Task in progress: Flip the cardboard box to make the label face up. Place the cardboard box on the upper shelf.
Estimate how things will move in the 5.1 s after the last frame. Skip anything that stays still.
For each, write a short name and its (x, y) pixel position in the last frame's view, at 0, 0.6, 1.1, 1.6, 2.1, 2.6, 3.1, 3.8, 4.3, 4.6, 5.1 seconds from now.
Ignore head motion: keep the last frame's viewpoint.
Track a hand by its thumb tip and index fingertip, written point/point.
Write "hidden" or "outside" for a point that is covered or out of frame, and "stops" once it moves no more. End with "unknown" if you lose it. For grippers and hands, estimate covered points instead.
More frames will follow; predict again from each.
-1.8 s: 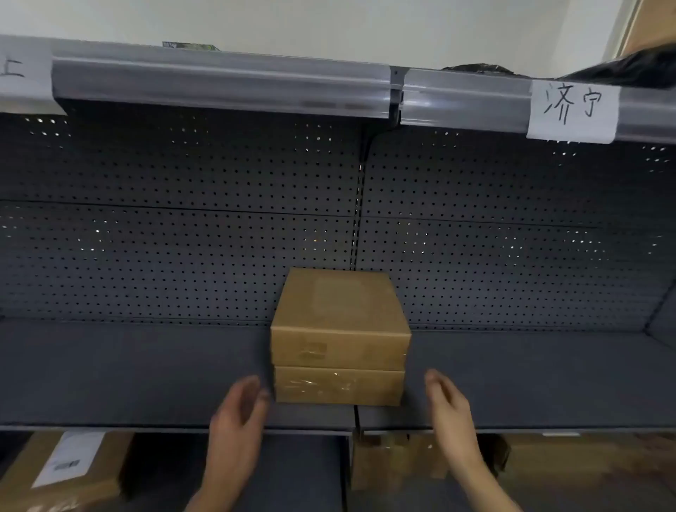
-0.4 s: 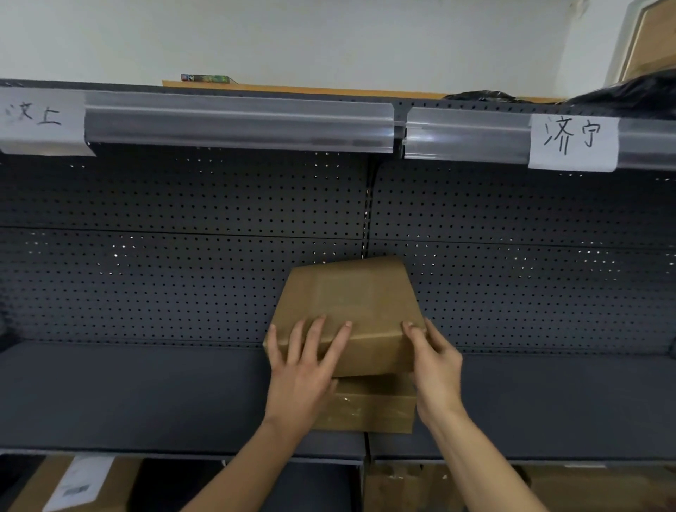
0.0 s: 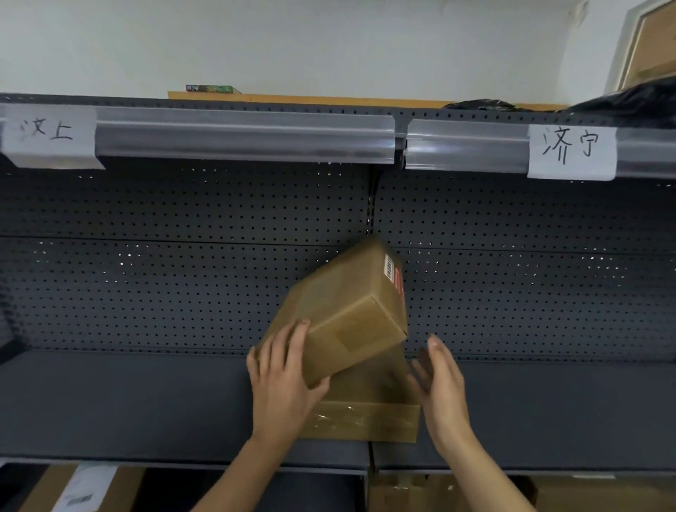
brown cardboard box labeled 济宁: (340, 312) (335, 314) (355, 318) (361, 329) (379, 322) (456, 346) (609, 258) (559, 41) (513, 92) (516, 105) (522, 106)
left hand: (331, 392)/(307, 325) (346, 361)/(298, 338) (304, 351)/(256, 336) (291, 353)/(287, 332) (294, 368)/(285, 332) (331, 402)/(318, 342) (444, 337)/(403, 260) outside/(463, 21) (452, 34)/(453, 61) (467, 54)/(458, 87) (481, 38)/(443, 82)
right hand: (429, 340)/(428, 331) (361, 368)/(373, 351) (385, 362)/(399, 338) (406, 358)/(421, 329) (438, 372)/(448, 343) (544, 438)/(558, 391) outside outside/(652, 17) (592, 42)/(585, 73) (590, 60)/(584, 90) (608, 43)/(608, 76)

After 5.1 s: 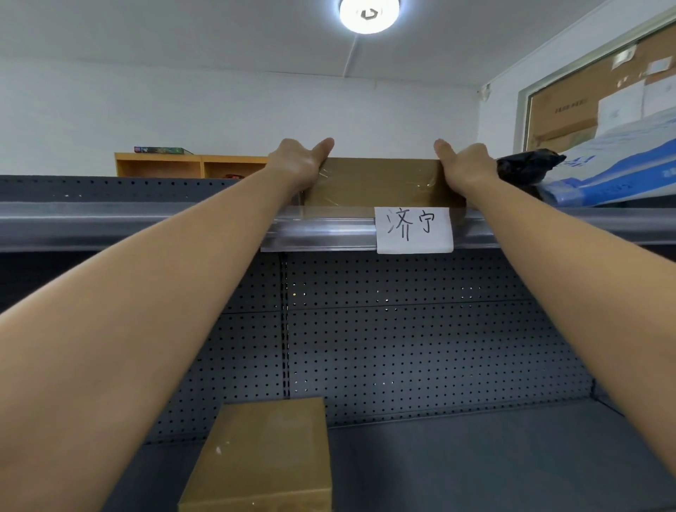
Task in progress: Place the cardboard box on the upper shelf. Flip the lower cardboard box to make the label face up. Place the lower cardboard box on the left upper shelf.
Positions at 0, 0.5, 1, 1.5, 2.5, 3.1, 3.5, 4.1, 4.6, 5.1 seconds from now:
brown cardboard box labeled 汶上: (264, 457) (264, 457) (264, 457) (265, 464) (268, 439) (248, 422) (230, 430) (245, 432) (234, 440) (119, 465)
left hand: (332, 134)/(312, 166) (294, 234)/(298, 226) (245, 505)/(243, 484) (213, 491)/(189, 484) outside/(237, 463) (244, 506)/(193, 443) (215, 474)/(181, 459) (221, 488)/(204, 471) (140, 492)/(129, 455) outside
right hand: (440, 137)/(453, 159) (368, 241)/(371, 218) (301, 499)/(309, 475) (303, 478)/(321, 472) (317, 433)/(335, 418) (317, 449)/(324, 434) (289, 505)/(302, 496) (308, 472)/(284, 475) (314, 448)/(291, 462) outside/(215, 432)

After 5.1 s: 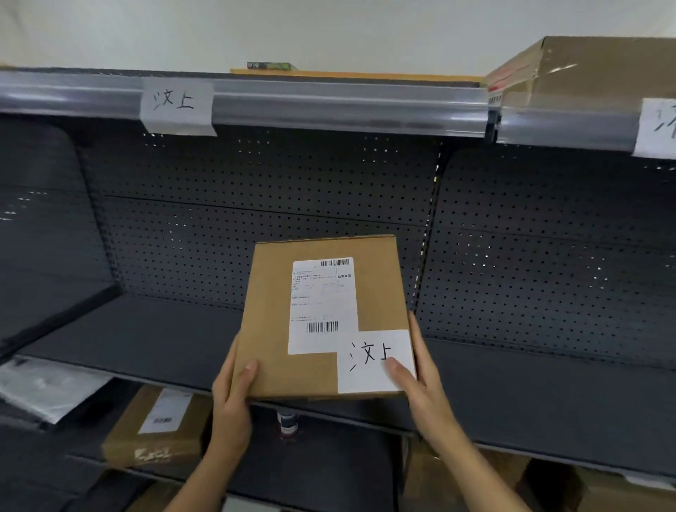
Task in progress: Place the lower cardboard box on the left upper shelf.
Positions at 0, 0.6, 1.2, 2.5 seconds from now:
brown cardboard box labeled 汶上: (325, 318) (104, 304) (45, 26) (212, 69)
left hand: (251, 356)/(242, 334) outside outside (139, 19)/(137, 50)
right hand: (382, 356)/(405, 310) (176, 356)/(229, 265) (157, 27)/outside (240, 13)/(267, 60)

